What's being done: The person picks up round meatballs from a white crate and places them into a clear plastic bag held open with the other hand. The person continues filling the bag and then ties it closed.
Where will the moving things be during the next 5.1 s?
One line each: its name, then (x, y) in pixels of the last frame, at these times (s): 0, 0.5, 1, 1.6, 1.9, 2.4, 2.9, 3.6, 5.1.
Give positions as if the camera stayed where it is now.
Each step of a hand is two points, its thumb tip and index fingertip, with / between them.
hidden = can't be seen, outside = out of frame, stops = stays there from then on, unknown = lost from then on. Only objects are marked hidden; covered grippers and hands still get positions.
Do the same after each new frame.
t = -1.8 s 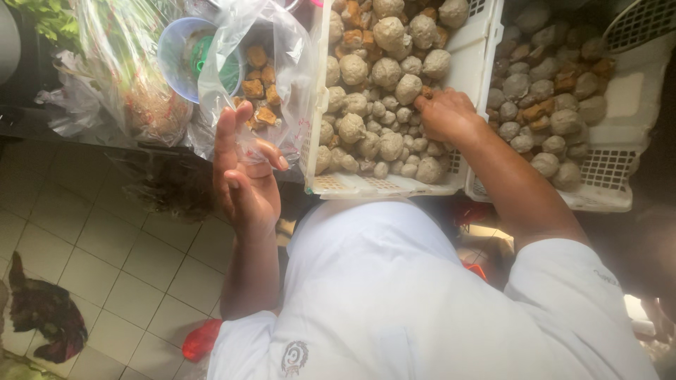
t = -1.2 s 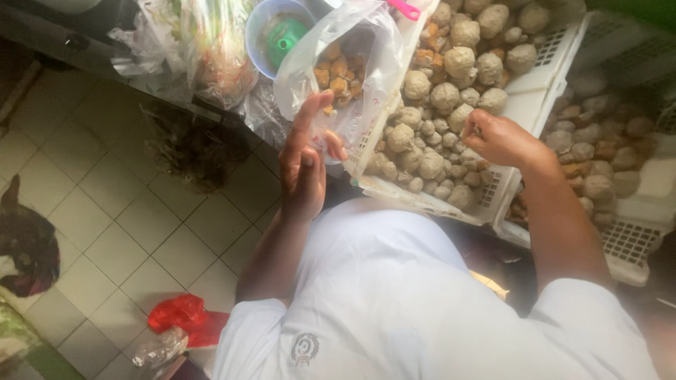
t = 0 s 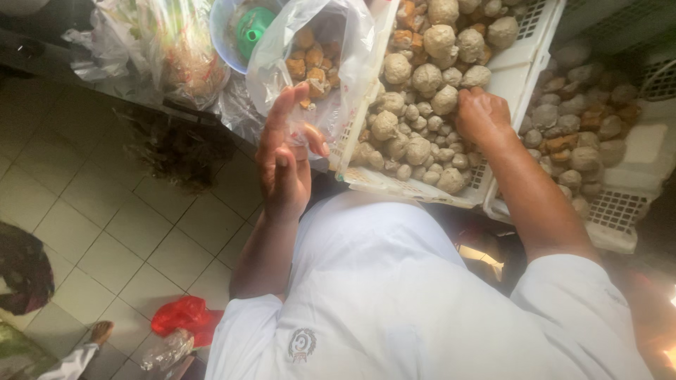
clear plastic bag of fried tofu: (312, 65) (294, 47) (297, 54) (284, 59) (297, 61) (311, 68) (279, 69) (295, 58) (302, 63)
left hand: (279, 155)/(286, 93) (283, 145)/(278, 81) (272, 147)/(266, 86) (272, 155)/(263, 94) (291, 145)/(283, 84) (283, 160)/(283, 91) (292, 155)/(287, 98) (271, 155)/(269, 90) (269, 157)/(265, 94)
right hand: (462, 112)/(464, 102) (353, 106)/(346, 82) (416, 47)/(426, 29) (392, 42)/(392, 32) (390, 57)/(399, 47) (453, 7)/(457, 1) (420, 51)/(413, 44) outside (422, 66)/(419, 57)

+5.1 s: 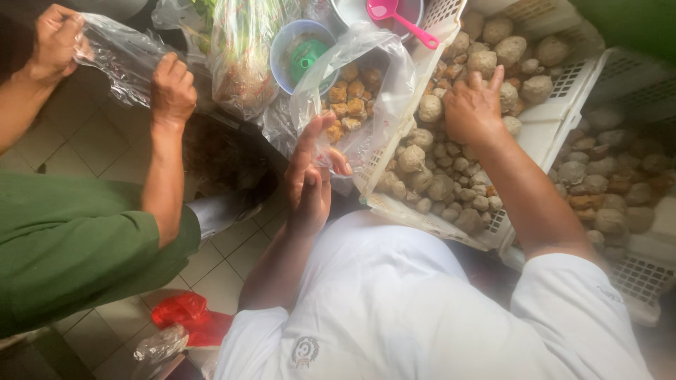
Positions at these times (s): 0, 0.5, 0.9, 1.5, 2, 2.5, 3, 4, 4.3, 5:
left hand: (309, 173)/(315, 118) (323, 168)/(330, 112) (316, 168)/(325, 111) (317, 172)/(324, 119) (322, 172)/(327, 120) (311, 174)/(318, 119) (301, 171)/(305, 116) (312, 173)/(317, 115) (303, 175)/(309, 113) (404, 200)/(394, 149)
right hand: (458, 111)/(456, 103) (413, 124)/(415, 114) (457, 75)/(459, 71) (431, 109)/(434, 97) (448, 87)/(462, 73) (440, 62)/(447, 58) (402, 88)/(408, 76) (409, 186)/(432, 153) (357, 143)/(367, 123) (441, 172)/(445, 161)

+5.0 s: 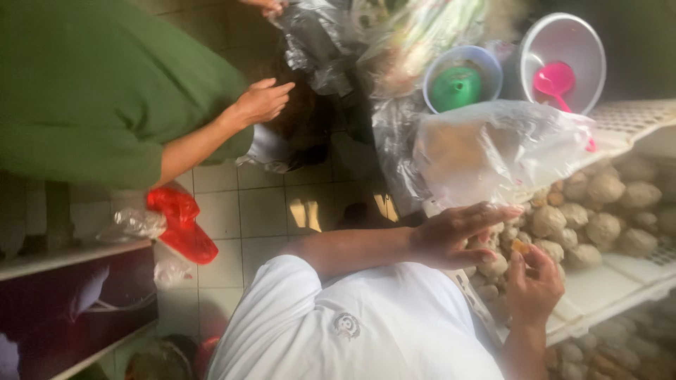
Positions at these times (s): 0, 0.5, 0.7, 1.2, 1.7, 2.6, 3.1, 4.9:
clear plastic bag of fried tofu: (494, 151) (491, 149) (491, 147) (517, 138) (532, 149) (536, 152) (523, 150) (465, 143)
left hand: (493, 259)/(514, 211) (492, 253)/(513, 204) (488, 247)/(505, 201) (460, 221)/(472, 172) (469, 221)/(474, 166) (477, 224)/(481, 170) (470, 230)/(479, 179) (478, 236)/(498, 209)
right hand: (515, 255)/(526, 248) (504, 248)/(512, 243) (500, 249)/(509, 241) (640, 335)/(649, 336) (654, 282)/(656, 277) (594, 295)/(604, 299) outside (659, 296)/outside

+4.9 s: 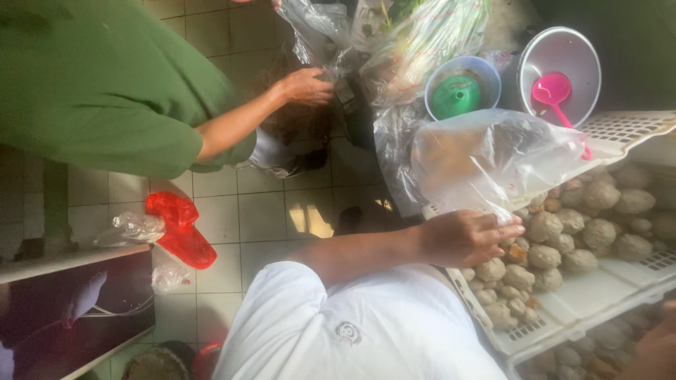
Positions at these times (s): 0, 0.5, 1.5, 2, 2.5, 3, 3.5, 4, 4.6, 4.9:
clear plastic bag of fried tofu: (490, 158) (487, 160) (487, 161) (487, 168) (522, 175) (533, 175) (530, 181) (531, 179) (530, 178) (516, 178)
round grey meatball: hidden hidden hidden hidden hidden hidden hidden hidden (659, 370) (647, 326)
left hand: (497, 253)/(520, 228) (488, 242)/(509, 214) (499, 253)/(520, 222) (494, 252)/(512, 229) (489, 244)/(512, 214) (483, 242)/(505, 212) (485, 242)/(500, 208) (488, 248)/(501, 212) stops
right hand: (669, 322)/outside (564, 343)/(579, 344) (534, 321)/(545, 323) (535, 313)/(542, 316) outside (526, 372)/(541, 359) (624, 333)/(630, 329) (600, 327)/(617, 317) outside (675, 356)/outside

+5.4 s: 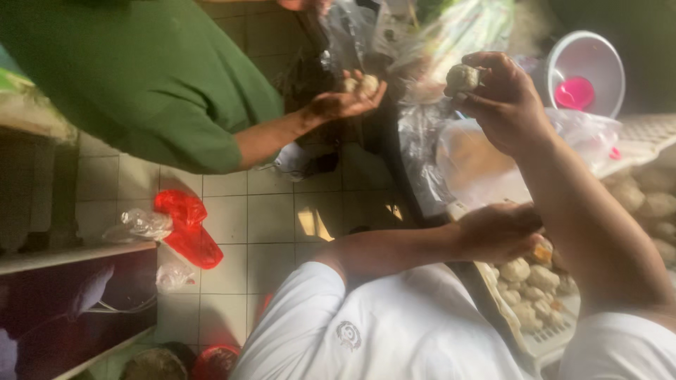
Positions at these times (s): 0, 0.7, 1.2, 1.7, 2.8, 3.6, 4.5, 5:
clear plastic bag of fried tofu: (494, 160) (510, 153) (518, 154) (511, 150) (544, 145) (548, 148) (535, 151) (530, 153)
round grey meatball: (462, 80) (367, 83) (333, 64) hidden hidden hidden hidden hidden
round grey meatball: hidden hidden hidden hidden hidden hidden (615, 342) (633, 319)
left hand: (529, 240)/(544, 221) (546, 251)/(568, 221) (540, 252)/(558, 217) (520, 236)/(537, 204) (501, 215)/(511, 183) (497, 206)/(521, 179) (507, 218)/(537, 198) (521, 223)/(545, 205)
right hand: (458, 102)/(464, 66) (375, 83)/(367, 62) unknown

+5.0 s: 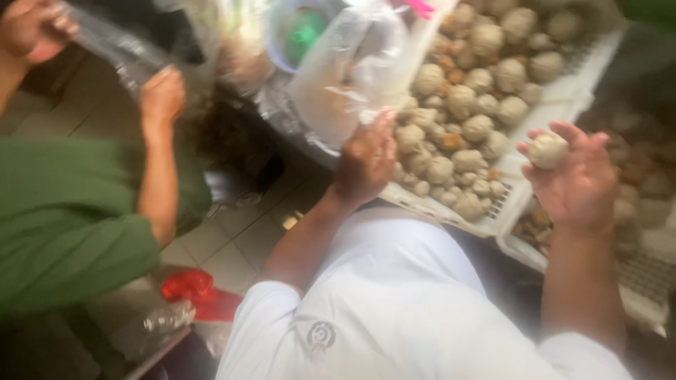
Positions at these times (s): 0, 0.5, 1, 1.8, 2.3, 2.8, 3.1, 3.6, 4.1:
clear plastic bag of fried tofu: (346, 76) (341, 82) (340, 88) (334, 93) (361, 42) (322, 42) (343, 77) (290, 62) (333, 61)
round grey meatball: (547, 150) (552, 143) (570, 161) hidden hidden hidden hidden hidden hidden
left hand: (388, 140)/(392, 112) (392, 145)/(391, 111) (379, 150)/(380, 121) (329, 177)/(292, 137) (301, 8)/outside (299, 106)/(285, 54) (310, 162)/(290, 113) (82, 16)/outside (266, 93)/(240, 44)
right hand: (610, 143)/(563, 140) (586, 135)/(562, 133) (606, 150)/(581, 141) (492, 174)/(508, 161) (402, 90)/(403, 82) (362, 43)/(344, 46) (400, 34)/outside unknown

